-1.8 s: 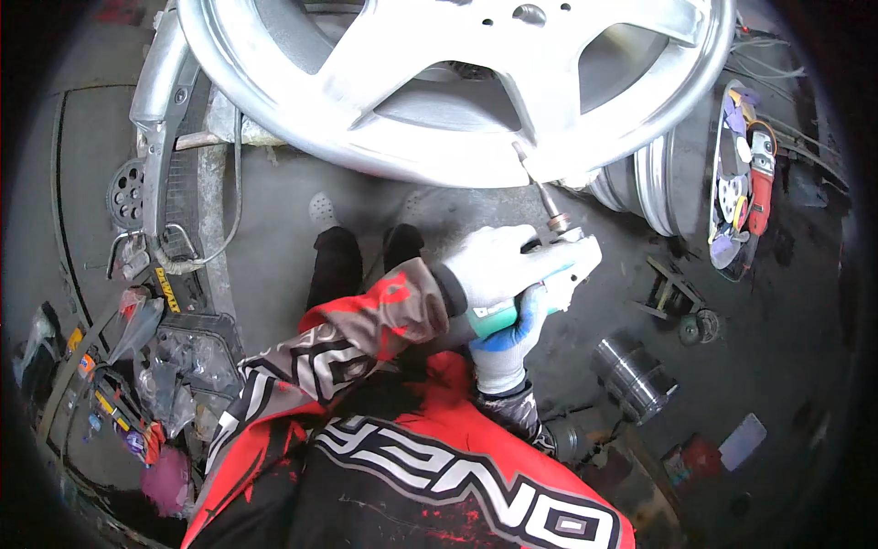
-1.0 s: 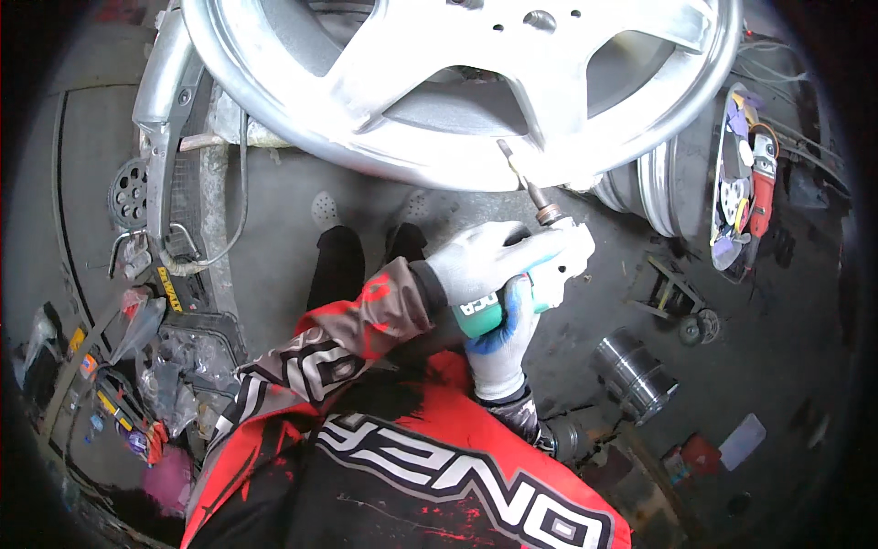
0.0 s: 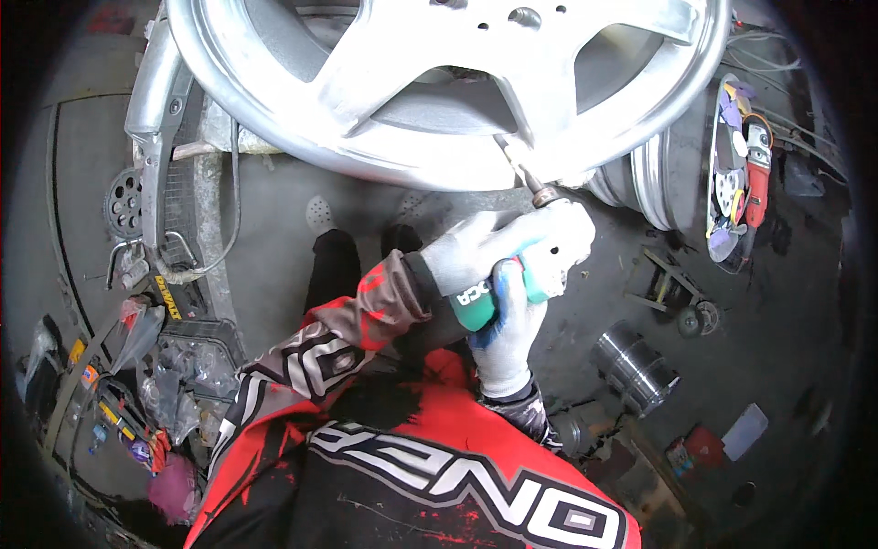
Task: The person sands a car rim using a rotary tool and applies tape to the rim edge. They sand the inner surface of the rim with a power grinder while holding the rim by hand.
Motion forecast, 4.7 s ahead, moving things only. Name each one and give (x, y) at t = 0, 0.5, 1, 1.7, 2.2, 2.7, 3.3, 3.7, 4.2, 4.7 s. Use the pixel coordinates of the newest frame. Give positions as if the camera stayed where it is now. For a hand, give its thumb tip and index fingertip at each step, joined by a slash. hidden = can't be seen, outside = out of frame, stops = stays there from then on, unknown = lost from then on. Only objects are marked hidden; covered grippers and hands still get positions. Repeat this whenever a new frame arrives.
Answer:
green and silver angle grinder with sanding bit: (516, 269) (506, 271) (486, 268) (489, 271) (397, 271) (479, 274) (479, 281) (426, 285) (446, 283) (465, 283)
left hand: (513, 256)/(537, 223) (511, 249)/(537, 214) (493, 252)/(510, 212) (499, 262)/(525, 226) (420, 230)/(436, 219) (507, 256)/(526, 233) (500, 250)/(510, 243) (457, 243)/(455, 253) (475, 238)/(476, 251) (497, 259)/(493, 252)
right hand: (494, 272)/(511, 249) (482, 271)/(500, 249) (461, 261)/(481, 238) (468, 264)/(482, 246) (375, 269)/(390, 234) (461, 263)/(469, 252) (456, 273)/(468, 258) (413, 285)/(418, 253) (418, 284)/(429, 262) (440, 282)/(454, 253)

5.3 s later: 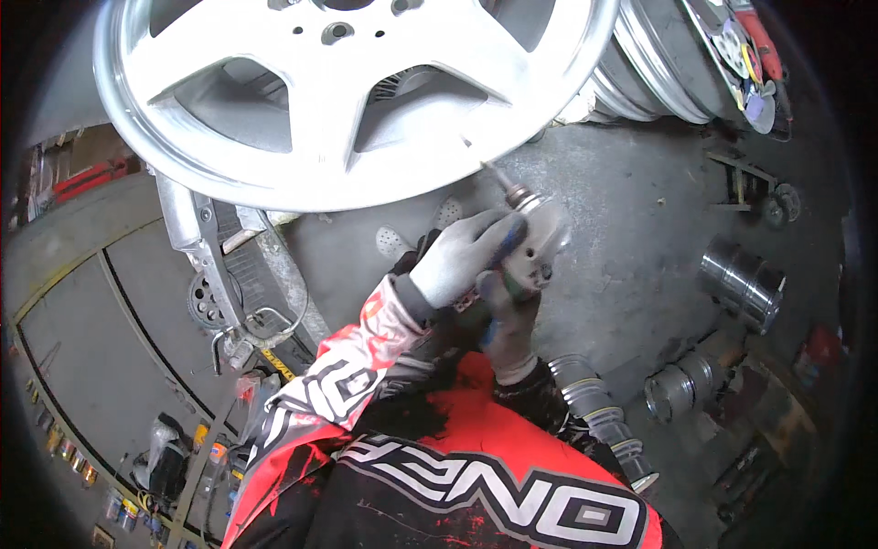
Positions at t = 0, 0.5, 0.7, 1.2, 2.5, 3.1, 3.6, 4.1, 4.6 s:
green and silver angle grinder with sanding bit: (509, 266) (504, 272) (486, 278) (532, 258) (549, 253) (433, 300) (541, 256) (492, 280) (516, 277)
left hand: (518, 228)/(520, 229) (505, 237)/(514, 231) (480, 238)/(495, 242) (511, 184)/(549, 193) (540, 212)/(560, 183) (424, 254)/(446, 254) (548, 222)/(558, 211) (486, 233)/(502, 236) (513, 236)/(524, 232)
right hand: (487, 272)/(500, 237) (468, 286)/(487, 260) (454, 299)/(474, 266) (488, 253)/(514, 217) (499, 245)/(530, 213) (397, 315)/(420, 274) (510, 261)/(523, 234) (465, 295)/(485, 260) (486, 286)/(510, 240)

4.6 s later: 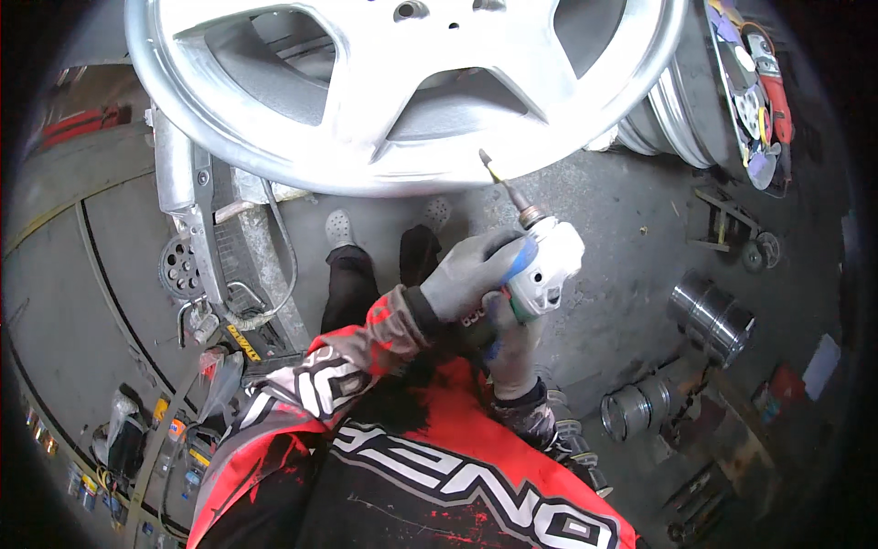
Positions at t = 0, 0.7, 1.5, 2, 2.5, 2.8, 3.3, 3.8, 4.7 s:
green and silver angle grinder with sanding bit: (517, 288) (476, 293) (473, 289) (485, 290) (483, 297) (429, 301) (505, 287) (421, 304) (462, 299)
left hand: (523, 248)/(529, 246) (484, 251)/(492, 254) (485, 254)/(488, 254) (498, 255)/(499, 253) (492, 257)/(497, 259) (433, 259)/(448, 258) (508, 256)/(520, 242) (394, 243)/(442, 242) (462, 254)/(482, 255)
right hand: (488, 293)/(515, 251) (452, 307)/(465, 276) (454, 301)/(461, 270) (476, 295)/(469, 267) (457, 302)/(467, 271) (401, 316)/(417, 281) (467, 284)/(491, 260) (373, 318)/(395, 283) (417, 305)/(445, 273)

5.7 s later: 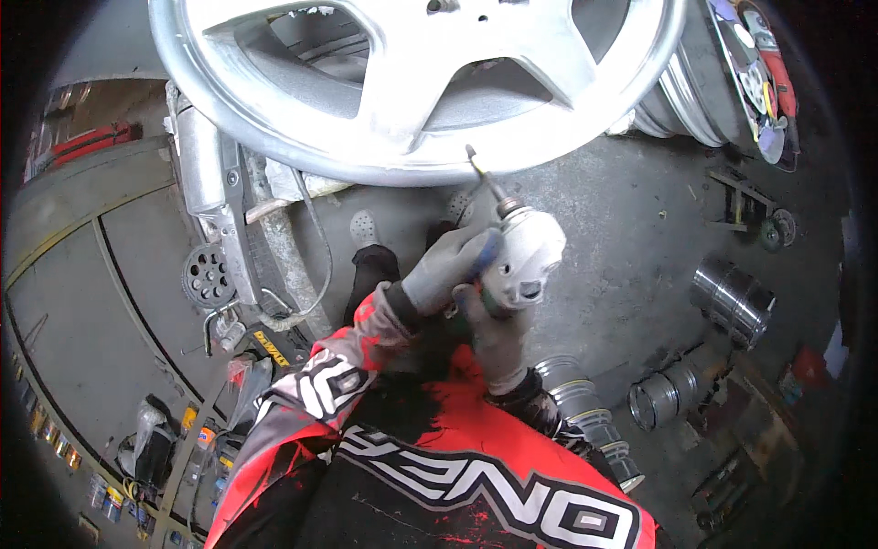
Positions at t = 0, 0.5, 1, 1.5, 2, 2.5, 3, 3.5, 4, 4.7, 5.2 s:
green and silver angle grinder with sanding bit: (494, 283) (515, 277) (473, 287) (529, 265) (525, 266) (468, 281) (519, 276) (513, 277) (484, 277) (521, 279) (542, 271)
left hand: (492, 232)/(511, 240) (525, 249)/(533, 237) (475, 245)/(484, 241) (544, 217)/(544, 233) (540, 218)/(544, 227) (480, 238)/(484, 233) (543, 235)/(537, 238) (535, 239)/(534, 241) (502, 239)/(498, 231) (548, 239)/(538, 240) (566, 229)/(556, 229)
right hand: (456, 294)/(482, 257) (473, 284)/(495, 260) (430, 298)/(472, 255) (488, 282)/(503, 256) (495, 274)/(504, 247) (436, 290)/(459, 253) (492, 288)/(498, 266) (485, 293)/(499, 261) (459, 285)/(467, 260) (515, 286)/(499, 261) (527, 270)/(524, 239)

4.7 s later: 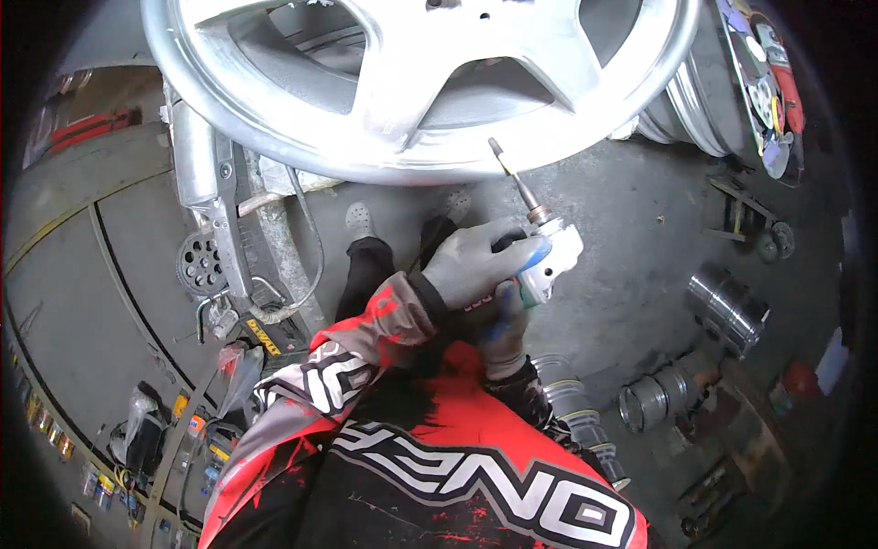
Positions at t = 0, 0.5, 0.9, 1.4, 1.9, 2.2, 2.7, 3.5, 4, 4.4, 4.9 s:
green and silver angle grinder with sanding bit: (512, 281) (534, 274) (509, 272) (524, 266) (470, 277) (493, 279) (489, 277) (505, 271) (480, 274) (531, 267) (524, 271)
left hand: (540, 243)/(531, 242) (559, 234)/(549, 232) (528, 232)/(526, 229) (536, 226)/(538, 221) (473, 233)/(481, 234) (506, 241)/(497, 239) (505, 237)/(490, 240) (523, 230)/(508, 236) (499, 230)/(485, 241) (552, 222)/(530, 238) (541, 241)/(520, 237)
right hand: (506, 287)/(490, 261) (518, 272)/(517, 240) (483, 279)/(491, 252) (503, 260)/(508, 236) (454, 282)/(460, 247) (476, 275)/(478, 246) (488, 274)/(467, 248) (502, 264)/(482, 241) (458, 285)/(454, 256) (515, 260)/(514, 235) (529, 266)/(504, 238)

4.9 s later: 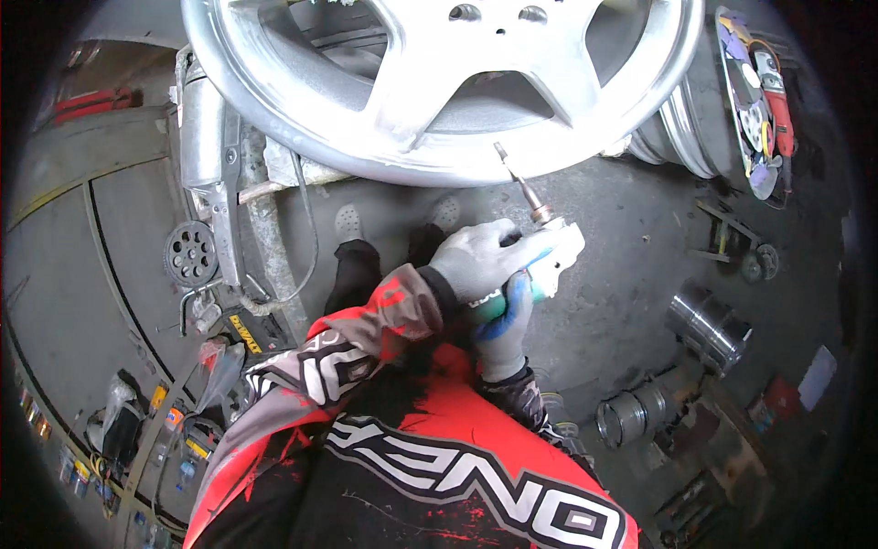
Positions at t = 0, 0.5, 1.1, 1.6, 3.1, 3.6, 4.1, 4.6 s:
green and silver angle grinder with sanding bit: (517, 277) (539, 278) (513, 273) (476, 272) (496, 263) (516, 259) (528, 257) (519, 254)
left hand: (537, 249)/(515, 245) (559, 242)/(536, 249) (524, 232)/(530, 211) (481, 229)/(492, 230) (507, 232)/(527, 210) (522, 237)/(544, 202) (525, 226)/(538, 215) (518, 221)/(540, 207)
right hand: (522, 273)/(500, 245) (549, 271)/(532, 241) (513, 264)/(498, 235) (459, 269)/(464, 247) (475, 254)/(494, 233) (497, 250)/(509, 232) (505, 245)/(512, 230) (499, 246)/(515, 224)

